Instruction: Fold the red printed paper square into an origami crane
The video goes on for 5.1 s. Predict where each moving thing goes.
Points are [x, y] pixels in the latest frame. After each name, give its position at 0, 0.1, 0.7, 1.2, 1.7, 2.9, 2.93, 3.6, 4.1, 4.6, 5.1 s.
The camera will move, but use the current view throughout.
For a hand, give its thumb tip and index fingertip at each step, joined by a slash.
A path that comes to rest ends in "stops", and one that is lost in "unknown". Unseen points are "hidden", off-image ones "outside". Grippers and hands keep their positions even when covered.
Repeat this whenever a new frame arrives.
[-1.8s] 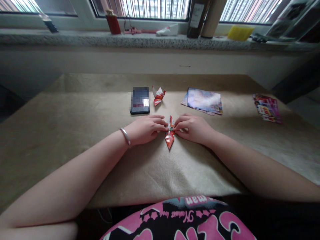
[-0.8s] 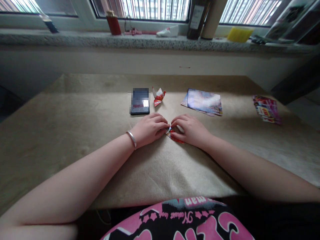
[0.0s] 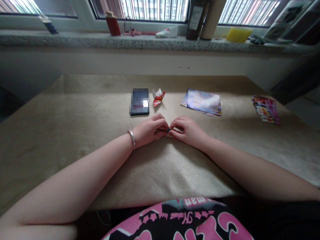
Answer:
red printed origami paper: [169, 131] [169, 131] [171, 134] [172, 134] [169, 135] [170, 132] [170, 132] [170, 128] [169, 124] stops
left hand: [167, 133]/[168, 131] [167, 131]/[169, 129] [168, 137]/[169, 136] [166, 131]/[166, 132] [165, 131]/[168, 129] [167, 136]/[165, 132] [167, 136]/[165, 132] [166, 131]/[165, 131] [167, 128]/[164, 130] [167, 128]/[166, 128] [167, 127]/[165, 124]
right hand: [171, 132]/[171, 132] [173, 131]/[172, 131] [176, 135]/[173, 135] [181, 130]/[173, 135] [173, 134]/[171, 132] [173, 133]/[173, 134] [173, 133]/[173, 133] [173, 132]/[171, 132] [172, 128]/[171, 130] stops

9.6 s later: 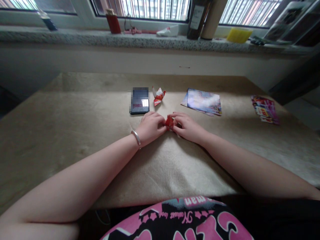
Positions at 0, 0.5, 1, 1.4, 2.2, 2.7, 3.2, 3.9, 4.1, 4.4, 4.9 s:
left hand: [167, 127]/[165, 127] [167, 127]/[166, 124] [168, 129]/[168, 128] [168, 129]/[168, 129] [163, 132]/[167, 132] [160, 133]/[169, 131] [162, 132]/[166, 133] [165, 131]/[171, 129] [163, 131]/[169, 126] [165, 131]/[171, 125] [168, 130]/[166, 129]
right hand: [172, 127]/[174, 130] [170, 127]/[175, 128] [169, 127]/[174, 127] [171, 128]/[172, 127] [174, 132]/[172, 133] [177, 133]/[171, 134] [177, 133]/[174, 135] [179, 126]/[174, 126] [175, 128]/[173, 126] [176, 127]/[173, 127] [172, 134]/[173, 130]

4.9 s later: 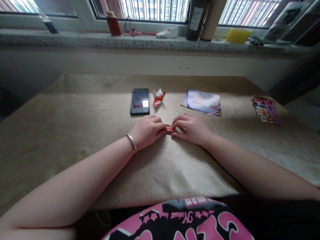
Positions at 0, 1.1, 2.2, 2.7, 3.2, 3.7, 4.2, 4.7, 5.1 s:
left hand: [167, 131]/[165, 130] [164, 127]/[166, 127] [164, 128]/[165, 128] [161, 128]/[163, 129] [164, 124]/[164, 127] [167, 128]/[166, 127] [167, 131]/[167, 130] stops
right hand: [172, 135]/[173, 131] [173, 130]/[173, 130] [174, 128]/[173, 128] [173, 134]/[170, 132] [173, 128]/[172, 127] [174, 127]/[174, 127] [174, 130]/[174, 132] [174, 132]/[174, 131] [175, 128]/[175, 128]

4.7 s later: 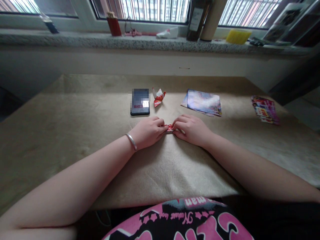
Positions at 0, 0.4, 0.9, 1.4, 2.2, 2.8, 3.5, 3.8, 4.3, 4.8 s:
red printed origami paper: [170, 128] [170, 127] [170, 128] [168, 124] [167, 128] [168, 122] [168, 122] [167, 123] [170, 127] [170, 130]
left hand: [168, 132]/[165, 131] [167, 132]/[166, 129] [170, 127]/[168, 128] [167, 126]/[168, 121] [166, 121]/[165, 129] [169, 128]/[167, 131] [170, 125]/[172, 126] [169, 124]/[169, 126] [169, 129]/[170, 131] [170, 132]/[171, 134]
right hand: [174, 132]/[174, 131] [175, 128]/[175, 128] [174, 128]/[175, 130] [173, 125]/[175, 129] [170, 132]/[171, 134] [171, 128]/[174, 130] [172, 128]/[176, 129] [172, 129]/[173, 128] [174, 127]/[173, 126] [175, 130]/[174, 129]

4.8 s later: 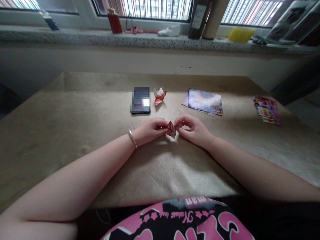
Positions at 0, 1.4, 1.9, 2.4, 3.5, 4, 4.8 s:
red printed origami paper: [171, 129] [173, 136] [173, 134] [173, 134] [173, 134] [173, 131] [170, 127]
right hand: [176, 129]/[175, 128] [177, 132]/[177, 130] [178, 131]/[178, 130] [178, 132]/[179, 129] [181, 132]/[181, 132] [179, 128]/[177, 129] [177, 128]/[176, 130]

